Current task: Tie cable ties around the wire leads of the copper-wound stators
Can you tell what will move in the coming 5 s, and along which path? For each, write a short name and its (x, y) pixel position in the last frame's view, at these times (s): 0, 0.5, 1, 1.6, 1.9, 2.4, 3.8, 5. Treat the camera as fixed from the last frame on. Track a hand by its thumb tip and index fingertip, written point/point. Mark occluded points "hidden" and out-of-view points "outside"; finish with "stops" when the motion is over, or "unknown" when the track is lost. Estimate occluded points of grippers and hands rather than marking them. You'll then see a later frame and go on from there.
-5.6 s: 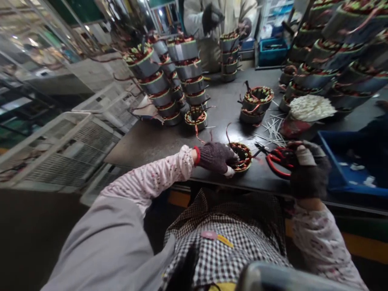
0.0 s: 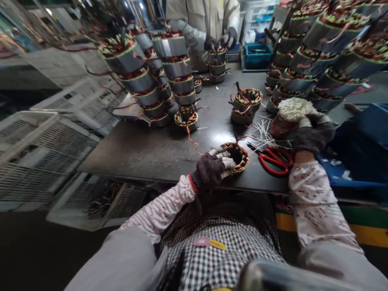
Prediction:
white cable tie: hidden hidden hidden (242, 163) (244, 159) (244, 156) (235, 141) hidden
left hand: (234, 170)/(235, 168) (234, 163)/(233, 155) (232, 162)/(232, 152) (239, 164)/(240, 162) (239, 165)/(240, 162) (238, 166)/(240, 161) (236, 164)/(236, 154) (229, 174)/(234, 157)

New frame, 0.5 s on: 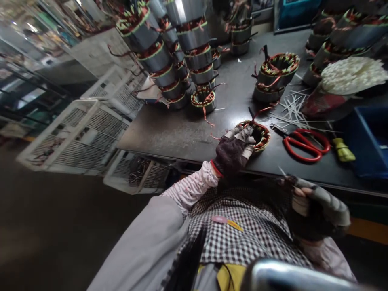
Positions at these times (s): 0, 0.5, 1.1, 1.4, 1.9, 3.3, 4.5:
copper-wound stator: (253, 137) (253, 137) (253, 136) (253, 136) (253, 134) (248, 136) (260, 141)
white cable tie: hidden hidden (261, 144) (265, 140) (265, 137) (255, 119) hidden
left hand: (252, 144)/(251, 137) (250, 144)/(251, 133) (258, 146)/(259, 144) (257, 148)/(259, 144) (256, 149)/(259, 143) (254, 146)/(255, 135) (245, 156)/(252, 139)

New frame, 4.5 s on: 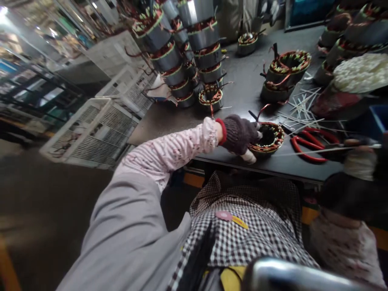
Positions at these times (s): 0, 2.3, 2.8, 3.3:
white cable tie: (336, 150) (273, 189) (273, 177) (272, 172)
left hand: (250, 153)/(258, 137) (260, 143)/(266, 131) (258, 143)/(264, 128) (258, 143)/(263, 127)
right hand: (342, 150)/(356, 141) (263, 168)/(260, 160) (264, 159)/(262, 154) (266, 160)/(263, 155)

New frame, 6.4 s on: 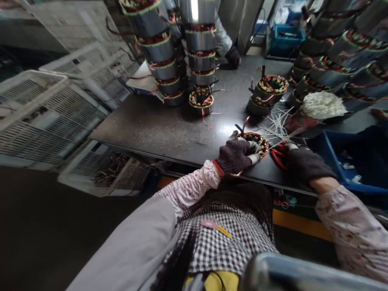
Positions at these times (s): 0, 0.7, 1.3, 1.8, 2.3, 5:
copper-wound stator: (254, 148) (253, 148) (253, 147) (250, 150) hidden (280, 75)
copper-wound stator: (201, 103) (201, 103) (201, 103) (201, 103) (201, 103) (238, 140)
red-handled scissors: (280, 154) (284, 162) (289, 171) (289, 170) (277, 151) (287, 155)
left hand: (257, 157)/(257, 153) (241, 158)/(243, 143) (242, 158)/(242, 141) (241, 137)/(238, 122) unknown

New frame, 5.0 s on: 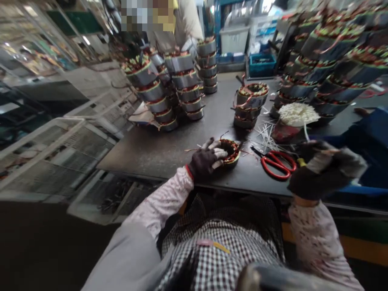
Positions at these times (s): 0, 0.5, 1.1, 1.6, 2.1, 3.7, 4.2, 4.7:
copper-wound stator: (227, 153) (228, 154) (226, 153) (226, 152) (226, 153) (229, 154) (235, 159) (231, 161)
white cable tie: (306, 133) (242, 177) (236, 158) (237, 155) hidden hidden hidden hidden
left hand: (224, 160)/(227, 153) (228, 161)/(229, 155) (232, 162)/(235, 160) (232, 162)/(236, 158) (233, 162)/(236, 158) (237, 169)/(239, 167) (223, 170)/(230, 166) (226, 175)/(233, 172)
right hand: (321, 148)/(319, 137) (253, 197)/(253, 191) (236, 167)/(239, 164) (234, 166)/(236, 165) unknown

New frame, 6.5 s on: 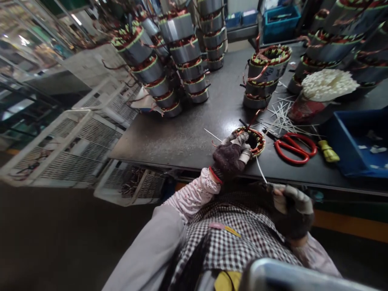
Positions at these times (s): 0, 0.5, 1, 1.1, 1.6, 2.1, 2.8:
white cable tie: (261, 171) (260, 151) (259, 147) (259, 148) (261, 140) (258, 159) hidden
left hand: (249, 149)/(248, 139) (254, 152)/(255, 151) (254, 152)/(257, 149) (254, 153)/(257, 149) (254, 154)/(257, 150) (255, 156)/(254, 154) (253, 154)/(254, 142)
right hand: (273, 189)/(276, 193) (257, 160)/(260, 158) (254, 154)/(255, 154) (253, 154)/(255, 154) (256, 159)/(254, 161) (257, 160)/(257, 165) (332, 91)/(331, 89)

